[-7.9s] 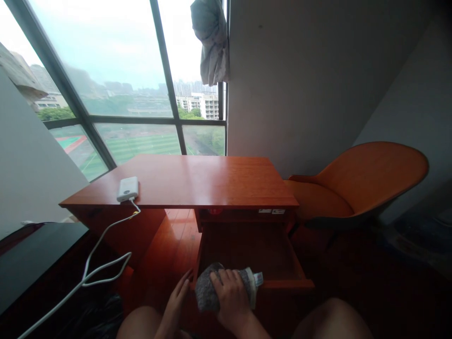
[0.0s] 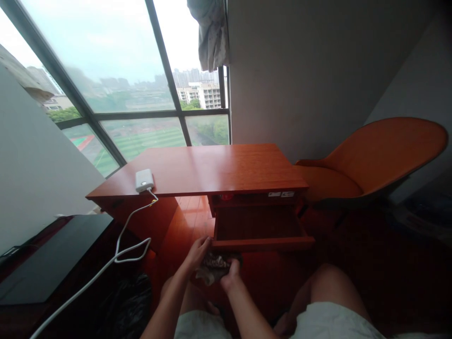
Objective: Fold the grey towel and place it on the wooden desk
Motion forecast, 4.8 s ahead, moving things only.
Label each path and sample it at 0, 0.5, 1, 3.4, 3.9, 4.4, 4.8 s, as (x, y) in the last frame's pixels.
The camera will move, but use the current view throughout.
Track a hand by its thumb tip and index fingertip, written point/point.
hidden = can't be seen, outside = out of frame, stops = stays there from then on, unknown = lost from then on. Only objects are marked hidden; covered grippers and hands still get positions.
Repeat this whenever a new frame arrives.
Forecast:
grey patterned towel: hidden (305, 256) (309, 235) hidden (266, 275) (266, 275) (267, 270)
red-brown wooden drawer: (261, 231) (262, 233) (263, 232) hidden (257, 217) (255, 204) (259, 205)

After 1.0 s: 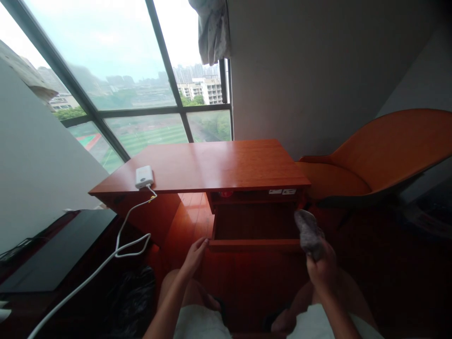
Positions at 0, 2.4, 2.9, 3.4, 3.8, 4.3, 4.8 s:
grey patterned towel: (309, 234) hidden (264, 272) (265, 272) (265, 268) stops
red-brown wooden drawer: (258, 231) hidden (255, 215) (254, 202) stops

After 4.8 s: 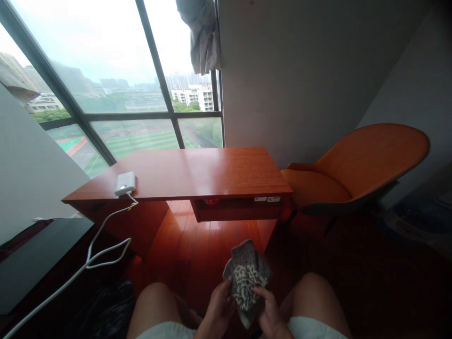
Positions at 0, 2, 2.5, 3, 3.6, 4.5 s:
grey patterned towel: (246, 281) (233, 274) (252, 265) (241, 251) (245, 223) (249, 229)
right hand: (256, 286)/(250, 284) (240, 255)/(234, 246) (253, 240)/(251, 237) (265, 221)/(262, 219) (290, 201)/(286, 199) (295, 202)/(289, 198)

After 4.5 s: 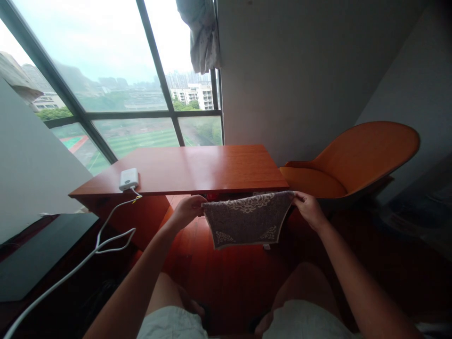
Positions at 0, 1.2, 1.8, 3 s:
grey patterned towel: (246, 219) (247, 219) (247, 216) (243, 243)
left hand: (209, 209)/(208, 206) (209, 207)/(207, 204) (205, 203)/(205, 201) (242, 217)/(244, 214)
right hand: (289, 195)/(284, 191) (293, 194)/(289, 189) (294, 190)/(292, 193) (246, 214)/(247, 215)

